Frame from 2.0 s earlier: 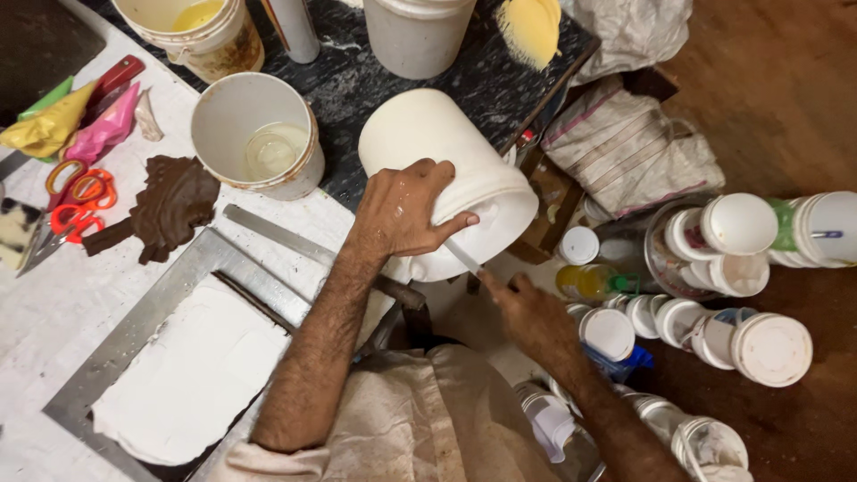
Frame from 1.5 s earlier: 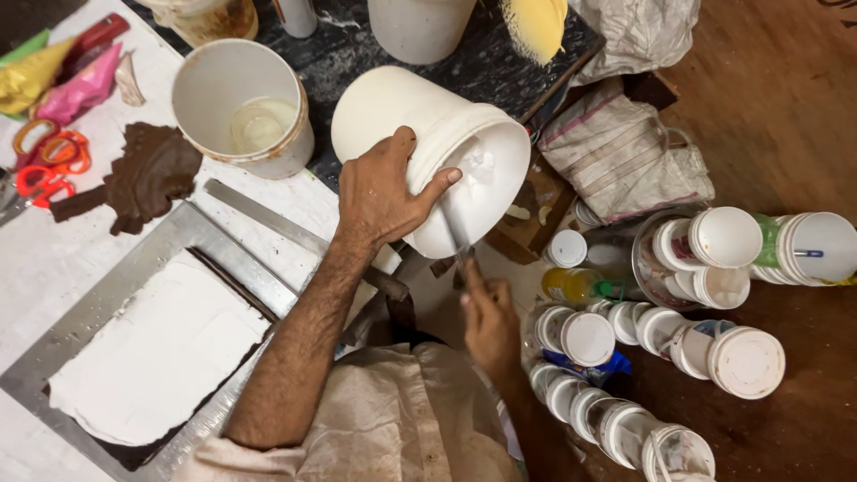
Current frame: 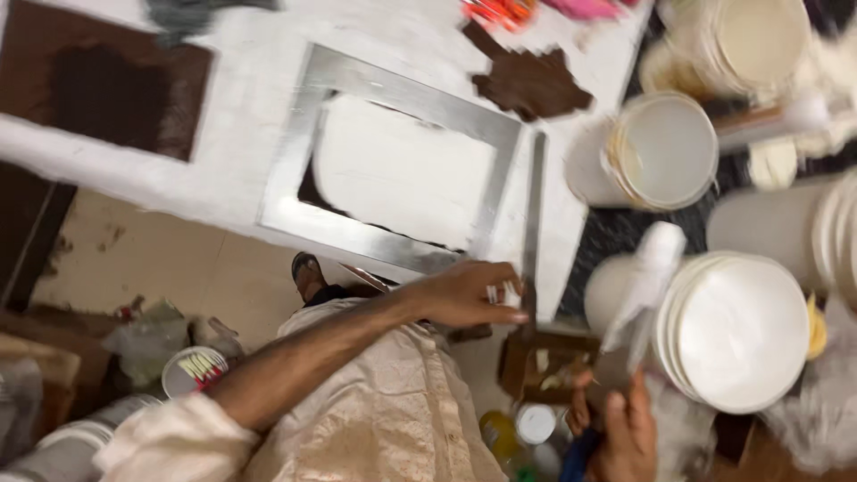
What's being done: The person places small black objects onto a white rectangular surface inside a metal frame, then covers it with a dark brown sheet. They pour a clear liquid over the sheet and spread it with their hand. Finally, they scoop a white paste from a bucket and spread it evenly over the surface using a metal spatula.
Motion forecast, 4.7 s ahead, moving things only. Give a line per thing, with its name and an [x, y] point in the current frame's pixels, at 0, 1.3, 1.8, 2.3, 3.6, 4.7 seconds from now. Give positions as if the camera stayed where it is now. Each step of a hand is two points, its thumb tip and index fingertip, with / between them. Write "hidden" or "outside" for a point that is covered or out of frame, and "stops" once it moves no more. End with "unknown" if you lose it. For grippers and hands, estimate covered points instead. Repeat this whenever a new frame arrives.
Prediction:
metal spatula with blue handle: [632, 335] [425, 215] [349, 174] [404, 149] [420, 204] [462, 268]
left hand: [524, 314]/[519, 290] [301, 222]/[279, 148] [297, 218]/[274, 145] [302, 221]/[279, 151] [318, 232]/[288, 168] [332, 229]/[312, 149]
right hand: [614, 393]/[616, 354] [412, 223]/[425, 202] [341, 201]/[352, 170] [407, 169]/[394, 140] [422, 217]/[404, 198] [457, 291]/[453, 254]

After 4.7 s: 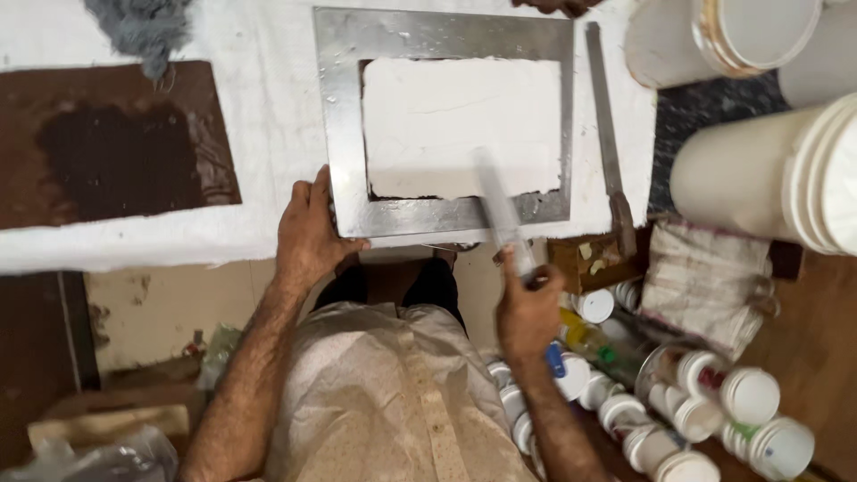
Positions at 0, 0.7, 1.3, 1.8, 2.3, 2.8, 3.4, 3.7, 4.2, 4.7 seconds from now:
metal spatula with blue handle: [518, 257] [584, 221] [440, 201] [456, 201] [509, 210] [552, 190] [481, 213] [525, 212] [536, 245] [451, 276]
left hand: [369, 252]/[321, 168] [378, 258]/[337, 174] [381, 259]/[339, 175] [391, 260]/[351, 177] [374, 258]/[333, 177] [374, 258]/[333, 176] [385, 255]/[346, 173] [375, 256]/[332, 175] stops
right hand: [516, 280]/[508, 247] [564, 227]/[582, 226] [443, 230]/[436, 187] [458, 229]/[460, 188] [514, 222]/[505, 177] [526, 216]/[540, 185] [473, 234]/[484, 196] [511, 236]/[522, 202] [516, 269]/[530, 236] [449, 295]/[446, 264]

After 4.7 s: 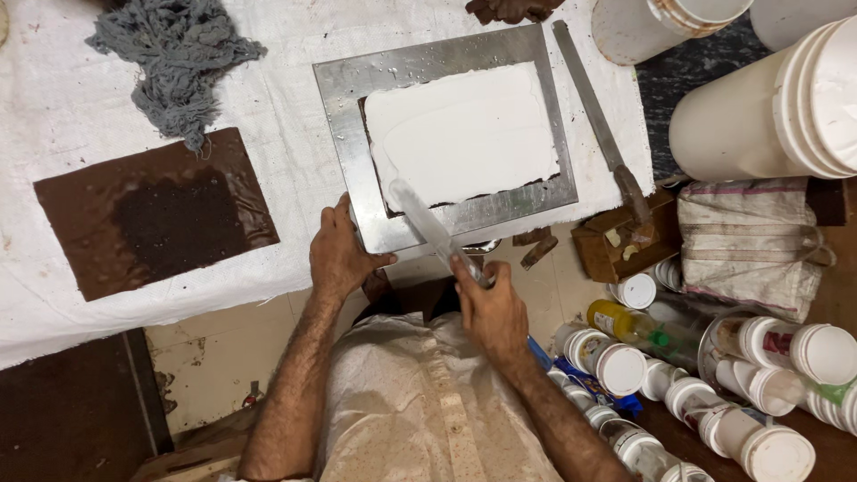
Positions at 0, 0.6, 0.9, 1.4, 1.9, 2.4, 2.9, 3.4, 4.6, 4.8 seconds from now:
metal spatula with blue handle: [466, 268] [474, 220] [505, 243] [567, 190] [588, 205] [571, 190] [591, 239] [605, 33] [492, 73] [464, 74]
right hand: [467, 286]/[458, 257] [477, 239]/[462, 214] [505, 262]/[488, 232] [565, 210]/[560, 180] [597, 222]/[582, 200] [577, 207]/[552, 186] [592, 237]/[587, 206] [614, 68]/[597, 32] [462, 85]/[431, 75] [435, 100]/[406, 102]

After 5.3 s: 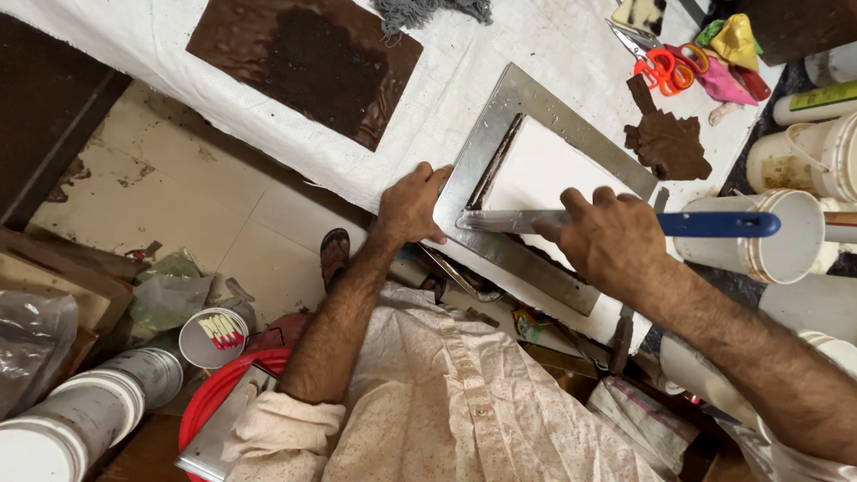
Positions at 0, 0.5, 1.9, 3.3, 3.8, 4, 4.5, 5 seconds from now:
metal spatula with blue handle: [616, 222] [714, 280] [533, 296] [644, 289] [610, 258] [579, 250] [521, 289] [598, 333]
left hand: [448, 245]/[445, 167] [443, 241]/[445, 162] [451, 248]/[455, 168] [455, 264]/[463, 182] [457, 262]/[457, 181] [455, 259]/[459, 180] [460, 257]/[465, 176] [459, 254]/[468, 174]
right hand: [550, 236]/[543, 223] [668, 295]/[636, 281] [535, 322]/[532, 293] [628, 310]/[643, 288] [595, 279]/[605, 253] [570, 275]/[578, 247] [511, 314]/[517, 278] [576, 345]/[594, 319]

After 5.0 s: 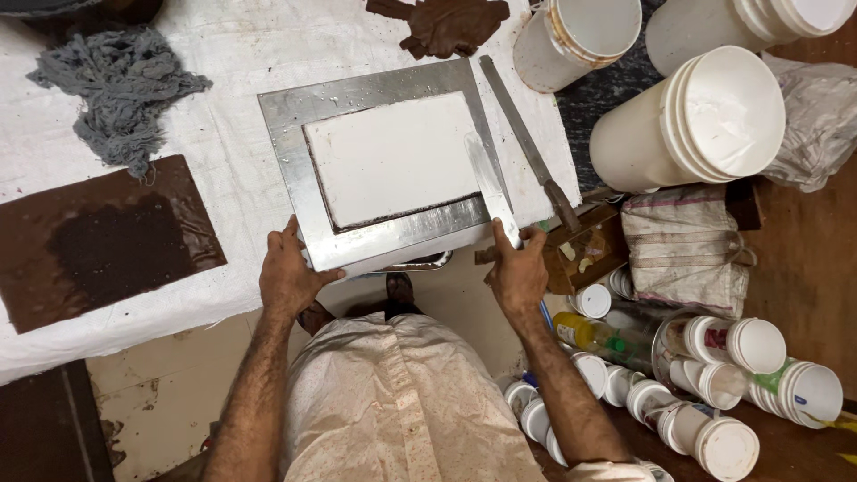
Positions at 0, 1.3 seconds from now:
metal spatula with blue handle: [506, 228] [516, 211]
right hand: [500, 251]/[492, 221] [515, 238]/[507, 215]

